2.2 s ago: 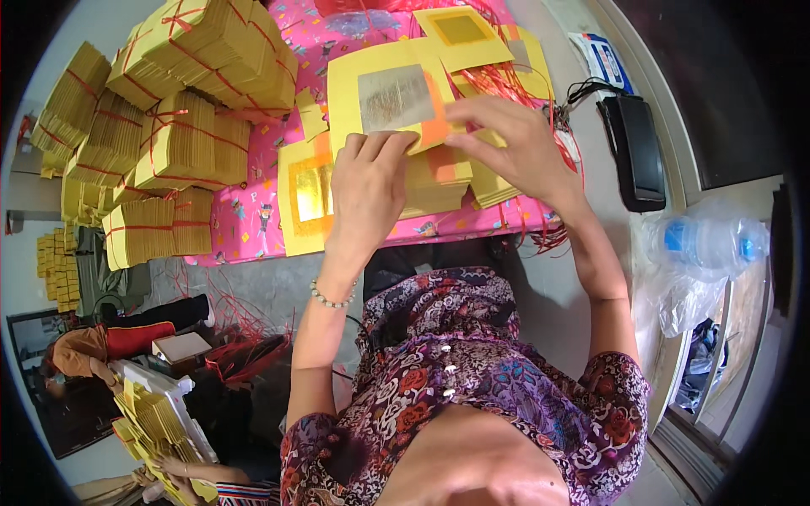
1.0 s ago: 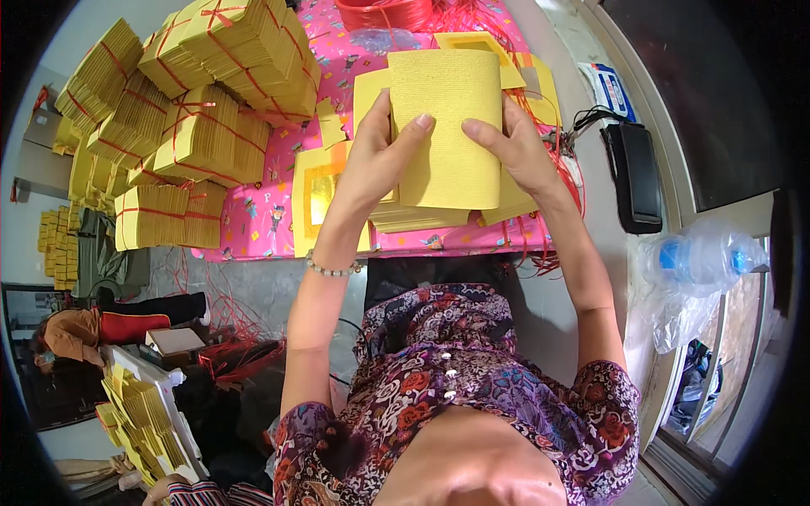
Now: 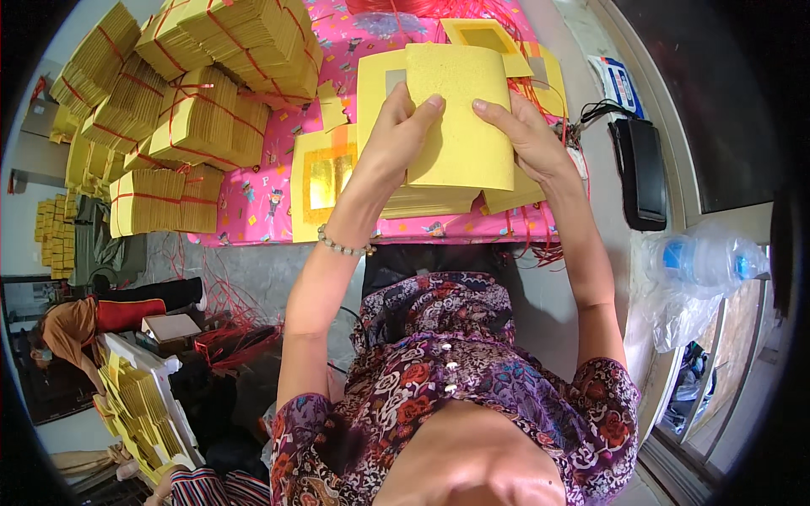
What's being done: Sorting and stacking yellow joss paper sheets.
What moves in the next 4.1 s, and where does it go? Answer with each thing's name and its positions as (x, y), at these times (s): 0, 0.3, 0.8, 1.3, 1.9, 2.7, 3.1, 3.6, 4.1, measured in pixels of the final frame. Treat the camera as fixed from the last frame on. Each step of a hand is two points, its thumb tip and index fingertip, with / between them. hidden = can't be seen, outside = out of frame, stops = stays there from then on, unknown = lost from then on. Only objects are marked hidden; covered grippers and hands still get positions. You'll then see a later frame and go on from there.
yellow joss paper sheets with silver foil: (459, 115) (460, 111) (460, 110) (474, 115) (497, 151) (505, 136) (508, 128) (530, 150) (546, 151)
left hand: (442, 97)/(439, 81) (444, 102)/(439, 78) (438, 116)/(425, 81) (450, 119)/(440, 88) (481, 130)/(479, 101) (490, 112)/(488, 102) (499, 109)/(495, 90) (522, 124)/(517, 97) (538, 122)/(531, 89)
right hand: (476, 103)/(464, 92) (474, 116)/(481, 73) (472, 124)/(471, 90) (487, 125)/(483, 99) (543, 107)/(530, 96) (530, 146)/(517, 151) (528, 167)/(517, 168) (561, 148)/(547, 141) (580, 149)/(579, 138)

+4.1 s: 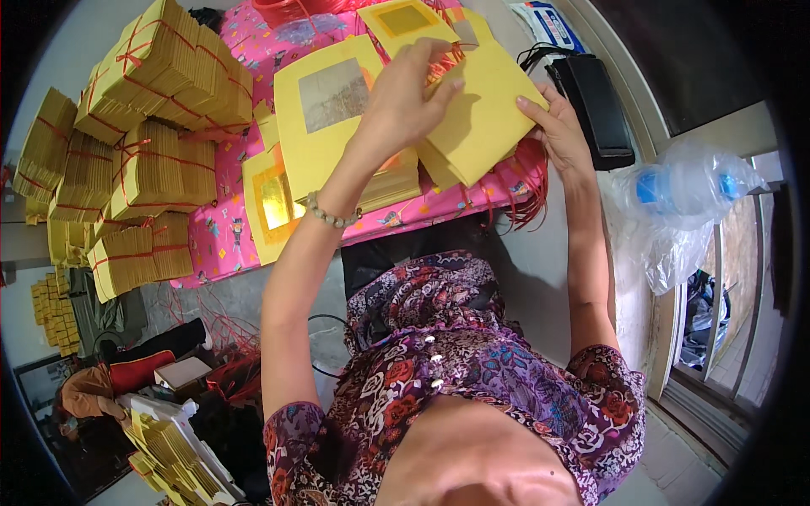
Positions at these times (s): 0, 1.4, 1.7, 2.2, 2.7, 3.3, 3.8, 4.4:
yellow joss paper sheets with silver foil: (481, 111) (460, 134) (457, 133) (455, 126) (464, 112) stops
yellow joss paper sheets with silver foil: (337, 109) (337, 109) (337, 109) (337, 109) (337, 109) (334, 110) (324, 96) (298, 86)
left hand: (458, 84)/(444, 53) (456, 194)/(475, 155) (463, 191)/(472, 156) (474, 186)/(479, 148) (381, 176)/(374, 148) (374, 173)/(365, 153) (329, 149)/(333, 119) (237, 151)/(228, 137)
right hand: (517, 100)/(515, 90) (494, 132)/(507, 122) (490, 135)/(498, 117) (497, 109)/(504, 91) (421, 161)/(414, 129) (415, 150)/(416, 138) (383, 110)/(380, 87) (382, 50)/(384, 19)

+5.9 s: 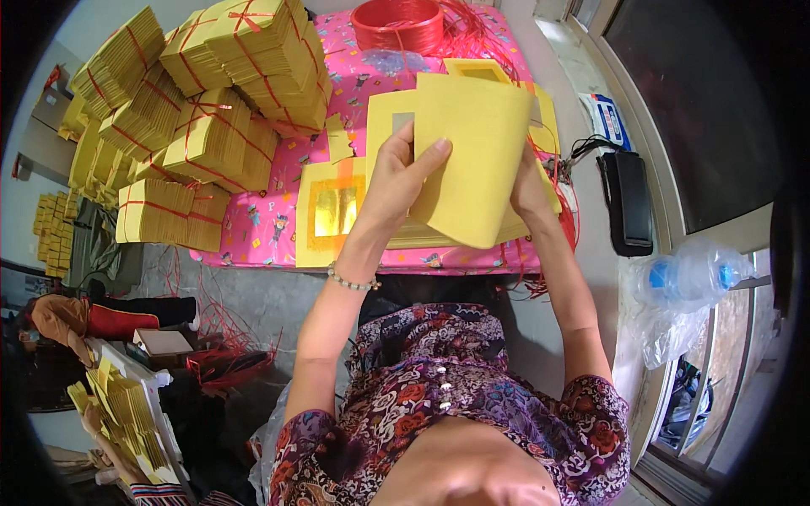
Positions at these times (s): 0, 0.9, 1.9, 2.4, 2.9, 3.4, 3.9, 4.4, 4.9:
yellow joss paper sheets with silver foil: (471, 157) (471, 161) (484, 163) (495, 174) (516, 188) (521, 185) (522, 198) (524, 188) (526, 191)
left hand: (449, 141)/(452, 119) (463, 138)/(461, 124) (469, 165)/(460, 132) (479, 179)/(469, 150) (507, 183)/(497, 153) (520, 172)/(513, 147) (523, 185)/(518, 158) (522, 176)/(518, 155) (523, 175)/(517, 152)
right hand: (490, 140)/(478, 126) (488, 151)/(479, 134) (507, 168)/(504, 138) (524, 169)/(513, 149) (546, 177)/(534, 161) (554, 164)/(539, 156) (568, 155)/(556, 152) (554, 194)/(540, 194) (544, 220)/(532, 219)

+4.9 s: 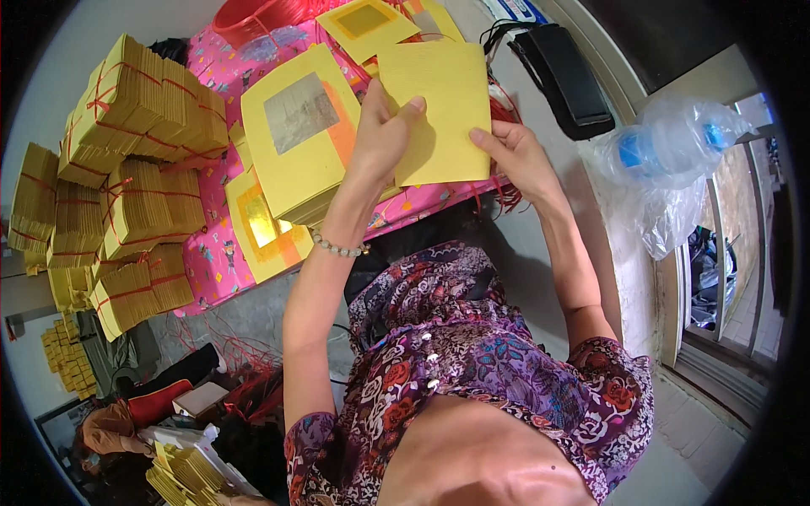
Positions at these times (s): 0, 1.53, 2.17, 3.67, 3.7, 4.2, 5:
yellow joss paper sheets with silver foil: (438, 113) (455, 97) (433, 114) (422, 125) (420, 127) (393, 143) (393, 143)
left hand: (422, 97)/(409, 75) (402, 68)/(395, 36) (431, 153)/(441, 115) (460, 185)/(436, 142) (459, 185)/(437, 141) (377, 189)/(369, 163) (350, 180)/(328, 155)
right hand: (471, 135)/(459, 138) (492, 88)/(495, 79) (466, 110)/(474, 105) (457, 125)/(449, 99) (457, 122)/(450, 97) (403, 146)/(385, 112) (394, 151)/(373, 125)

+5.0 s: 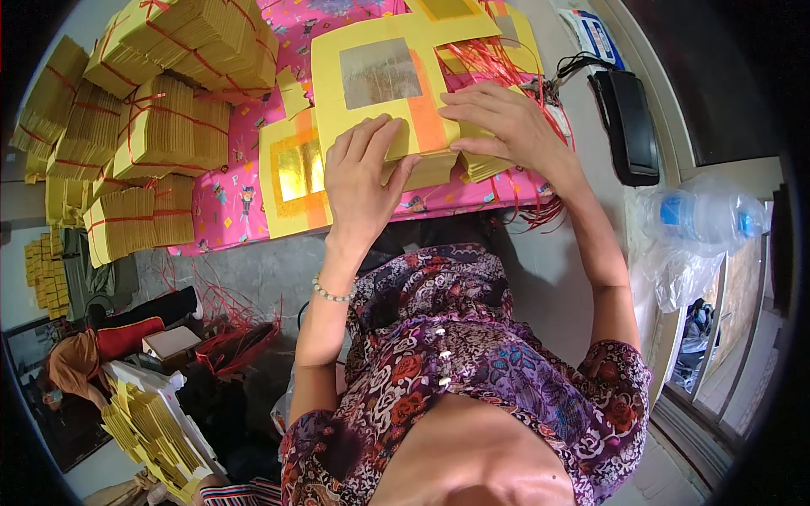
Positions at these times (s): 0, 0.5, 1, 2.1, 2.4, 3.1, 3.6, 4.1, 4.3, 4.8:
yellow joss paper sheets with silver foil: (383, 86) (383, 86) (386, 82) (377, 75) (330, 36) (371, 56) (440, 100) (433, 90) (441, 96) (456, 97)
left hand: (410, 157)/(397, 125) (412, 149)/(394, 121) (409, 150)/(394, 124) (381, 139)/(388, 105) (294, 114)/(291, 85) (298, 109)/(282, 91) (400, 88)/(402, 54) (417, 78)/(404, 53) (428, 82)/(405, 49) (440, 82)/(436, 56)
right hand: (462, 141)/(450, 110) (470, 137)/(466, 105) (470, 128)/(469, 111) (442, 94)/(433, 75) (448, 46)/(451, 6) (471, 30)/(462, 16) (433, 83)/(417, 51) (468, 74)/(450, 52) (459, 92)/(452, 59) (478, 97)/(465, 64)

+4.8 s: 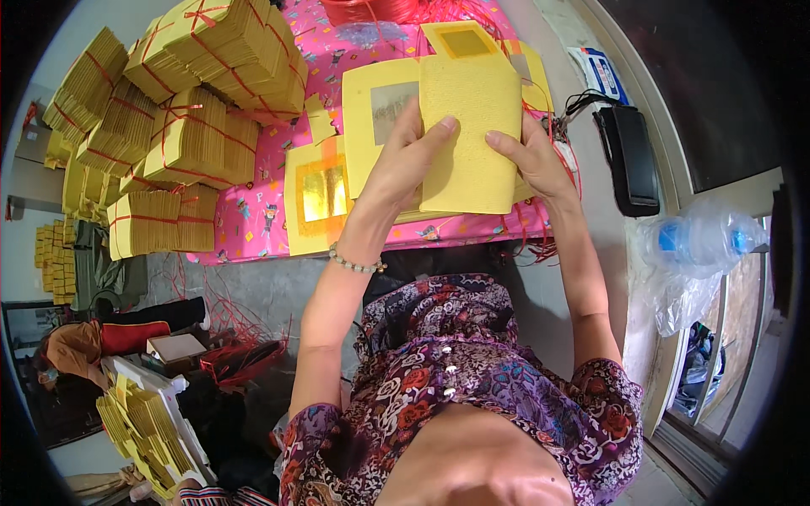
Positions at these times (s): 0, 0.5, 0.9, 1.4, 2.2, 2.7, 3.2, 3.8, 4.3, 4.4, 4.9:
yellow joss paper sheets with silver foil: (470, 134) (479, 144) (491, 154) (494, 174) (497, 172) (504, 165) (510, 178) (537, 157) (506, 154) stops
left hand: (455, 120)/(453, 95) (465, 132)/(452, 96) (477, 147)/(462, 107) (481, 161)/(471, 121) (488, 150)/(483, 121) (494, 140)/(489, 115) (501, 155)/(498, 125) (505, 128)/(505, 98) (475, 185)/(498, 164) (478, 207)/(501, 181) (487, 222)/(508, 190)
right hand: (488, 134)/(479, 103) (492, 149)/(491, 110) (503, 164)/(501, 122) (530, 140)/(516, 133) (529, 173)/(514, 177) (526, 193)/(516, 198) (541, 186)/(529, 179) (573, 155)/(570, 147) (537, 150)/(544, 145) (536, 151)/(542, 147) (535, 158)/(542, 153)

